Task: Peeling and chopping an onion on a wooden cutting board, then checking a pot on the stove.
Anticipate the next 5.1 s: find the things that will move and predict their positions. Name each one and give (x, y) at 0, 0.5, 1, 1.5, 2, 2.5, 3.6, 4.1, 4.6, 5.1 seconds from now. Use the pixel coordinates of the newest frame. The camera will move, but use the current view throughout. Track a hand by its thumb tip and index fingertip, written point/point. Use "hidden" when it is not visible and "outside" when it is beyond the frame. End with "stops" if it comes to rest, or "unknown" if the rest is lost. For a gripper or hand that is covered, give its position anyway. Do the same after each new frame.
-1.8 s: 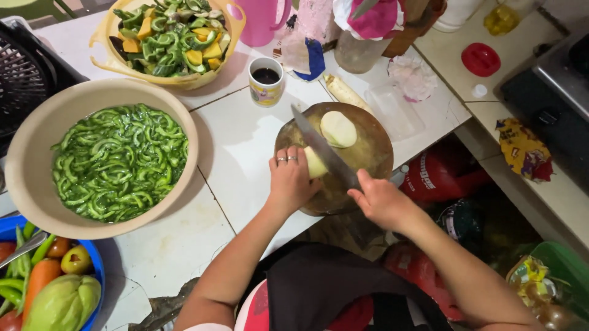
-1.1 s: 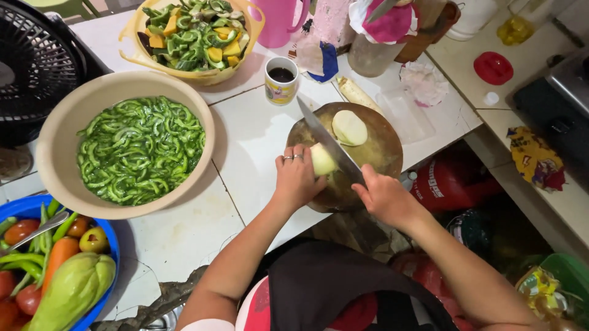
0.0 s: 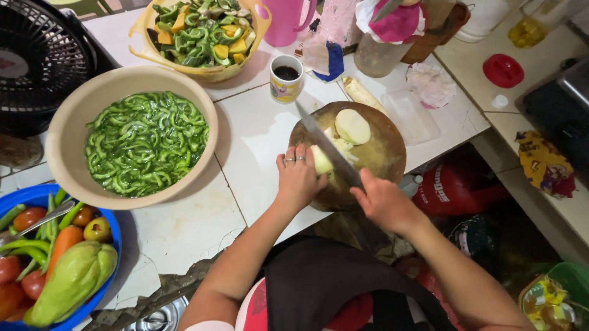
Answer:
large kitchen knife: (339, 160) (329, 158) (338, 159) (349, 154) (349, 157) (332, 151) (332, 153) (334, 153) (393, 144) (403, 172)
onion half (chopped into pieces): (323, 159) (316, 153) (324, 160) (345, 156) (332, 145) (326, 130) (327, 129) (346, 142) (364, 156) (364, 156)
peeled onion half: (352, 127) (352, 127) (352, 127) (352, 127) (352, 127) (352, 127) (352, 127) (352, 127) (352, 124) (347, 113)
left hand: (323, 178)/(307, 150) (322, 173)/(308, 153) (325, 173)/(313, 148) (337, 166)/(318, 140) (332, 166)/(325, 151) (333, 162)/(327, 154) (327, 155)/(323, 157) (328, 158)/(324, 158) (361, 140)/(344, 116) (363, 128)/(339, 95)
right hand: (350, 194)/(362, 189) (348, 192)/(358, 183) (344, 175)/(348, 179) (357, 177)/(366, 174) (365, 187)/(371, 177) (346, 179)/(354, 172) (350, 183)/(355, 172) (346, 176)/(348, 169) (393, 162)/(393, 178) (405, 190)/(402, 199)

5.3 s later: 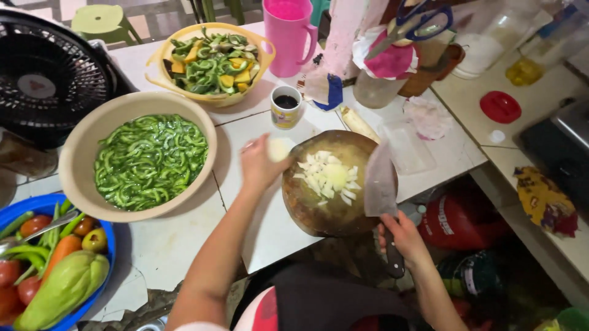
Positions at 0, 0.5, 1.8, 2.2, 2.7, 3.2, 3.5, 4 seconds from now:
large kitchen knife: (382, 200) (365, 197) (430, 164) (444, 147) (447, 149) (366, 169) (368, 183) (362, 210)
onion half (chopped into pieces): (329, 177) (335, 176) (419, 134) (417, 141) (405, 151) stops
peeled onion half: (278, 148) (249, 178) stops
left hand: (294, 158)/(270, 132) (340, 212)/(317, 160) (420, 138)/(420, 123) (428, 131)/(414, 120) (440, 141)/(414, 122) (345, 180)/(341, 169) (336, 212)/(313, 158) (362, 195)/(340, 162)
right hand: (382, 214)/(381, 222) (366, 212)/(364, 216) (425, 172)/(423, 176) (443, 164)/(445, 170) (446, 170)/(445, 176) (375, 194)/(380, 188) (383, 210)/(384, 203) (371, 230)/(363, 227)

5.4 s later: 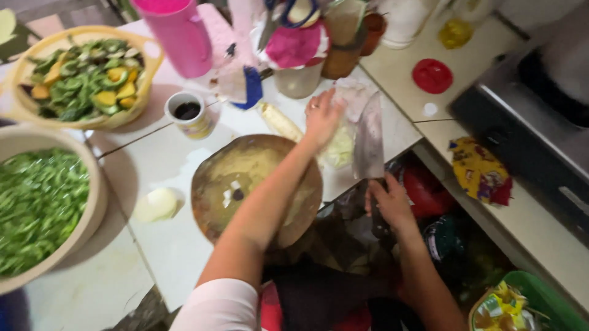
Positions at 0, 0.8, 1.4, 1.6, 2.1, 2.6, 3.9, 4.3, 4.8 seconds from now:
large kitchen knife: (370, 158) (292, 221) (264, 233) (284, 209) (346, 145) (305, 182) (352, 179) (317, 185) (266, 186)
peeled onion half: (157, 204) (157, 204) (157, 204) (157, 204) (162, 204) (161, 199) (231, 210) (237, 206) (249, 206)
left hand: (342, 101)/(334, 89) (225, 211)/(236, 196) (244, 206)/(248, 193) (199, 199)/(198, 188) (177, 221)/(160, 197) (179, 210)/(152, 189) (227, 229)/(229, 216) (237, 217)/(235, 197) (258, 228)/(246, 196)
right hand: (372, 183)/(368, 181) (309, 243)/(304, 241) (280, 252)/(271, 250) (301, 225)/(300, 243) (352, 175)/(360, 166) (324, 201)/(317, 204) (357, 215)/(365, 195) (317, 217)/(325, 216) (276, 209)/(282, 213)

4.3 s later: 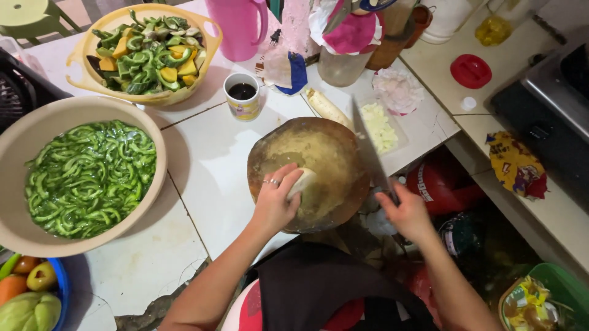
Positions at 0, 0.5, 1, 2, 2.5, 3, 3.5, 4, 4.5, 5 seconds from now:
large kitchen knife: (375, 165) (326, 164) (334, 173) (325, 170) (310, 164) (312, 170) (316, 167) (351, 178) (332, 178) (324, 167)
left hand: (297, 193)/(300, 172) (314, 205)/(305, 173) (317, 188)/(301, 168) (312, 183)/(304, 172) (302, 177)/(299, 174) (301, 175)/(299, 178) (291, 181)/(292, 170) (311, 197)/(304, 153) (311, 194)/(292, 164) (306, 200)/(289, 166)
right hand: (376, 195)/(381, 195) (336, 187)/(340, 191) (353, 203)/(359, 201) (341, 203)/(349, 194) (326, 197)/(334, 194) (329, 201)/(337, 201) (327, 204)/(330, 195) (358, 206)/(369, 195) (345, 211)/(356, 198) (337, 199)/(347, 197)

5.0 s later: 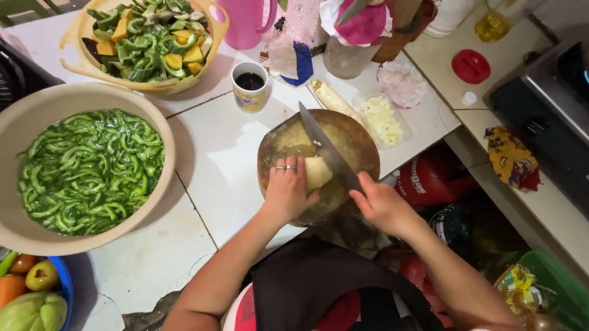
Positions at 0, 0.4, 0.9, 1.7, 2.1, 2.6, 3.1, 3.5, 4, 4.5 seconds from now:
large kitchen knife: (338, 163) (322, 160) (316, 161) (310, 160) (320, 174) (306, 167) (305, 164) (315, 169) (309, 178) (300, 168)
left hand: (316, 195)/(298, 161) (317, 195)/(298, 160) (315, 196)/(296, 164) (311, 189)/(301, 171) (309, 187)/(302, 176) (310, 181)/(300, 176) (310, 182)/(302, 176) (305, 183)/(301, 182) stops
right hand: (352, 195)/(361, 192) (330, 192)/(339, 185) (329, 192)/(336, 186) (324, 193)/(332, 183) (343, 208)/(352, 201) (327, 201)/(337, 195) (320, 193)/(328, 187) (333, 202)/(340, 196) (332, 211)/(340, 206) (319, 198)/(326, 194)

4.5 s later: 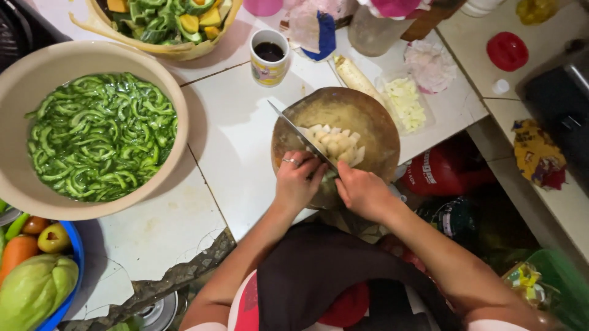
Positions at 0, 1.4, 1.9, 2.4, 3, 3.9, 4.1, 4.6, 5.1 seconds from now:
large kitchen knife: (318, 150) (367, 125) (367, 125) (367, 125) (367, 125) (367, 125) (367, 125) hidden hidden
peeled onion half: (331, 147) (342, 145) (346, 133) (342, 131) (326, 137) (319, 117) (330, 106) (486, 64) outside
left hand: (324, 162)/(319, 163) (344, 155)/(344, 136) (346, 135)/(342, 119) (341, 122)/(342, 119) (322, 103)/(339, 108) (311, 91)/(325, 94) (320, 85)/(333, 85) (485, 32)/(495, 37) outside
right hand: (334, 182)/(342, 179) (350, 158)/(339, 124) (338, 147)/(344, 117) (340, 146)/(342, 115) (336, 145)/(328, 115) (494, 89)/(494, 77) outside outside outside

